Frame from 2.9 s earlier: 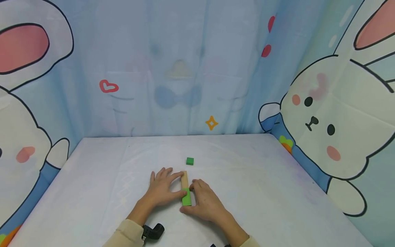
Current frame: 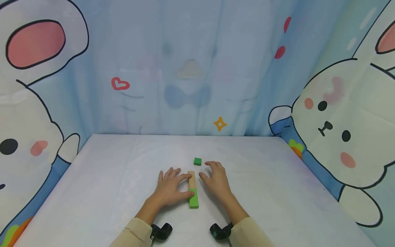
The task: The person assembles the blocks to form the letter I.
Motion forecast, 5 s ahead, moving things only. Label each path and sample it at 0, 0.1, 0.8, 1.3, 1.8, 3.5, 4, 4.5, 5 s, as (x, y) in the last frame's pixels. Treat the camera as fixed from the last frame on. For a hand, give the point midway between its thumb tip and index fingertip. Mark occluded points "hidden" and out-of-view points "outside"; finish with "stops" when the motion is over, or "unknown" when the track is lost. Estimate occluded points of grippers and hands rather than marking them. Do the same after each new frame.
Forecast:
right hand: (214, 167) (214, 166) (212, 162) (211, 160) (211, 160) (203, 162) (204, 162) (208, 165) (210, 168)

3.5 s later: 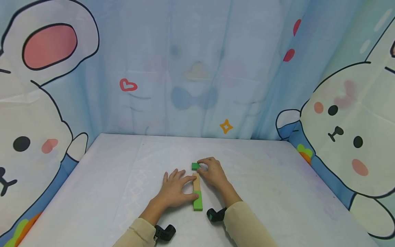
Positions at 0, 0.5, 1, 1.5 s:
right hand: (208, 165) (209, 164) (213, 167) (215, 170)

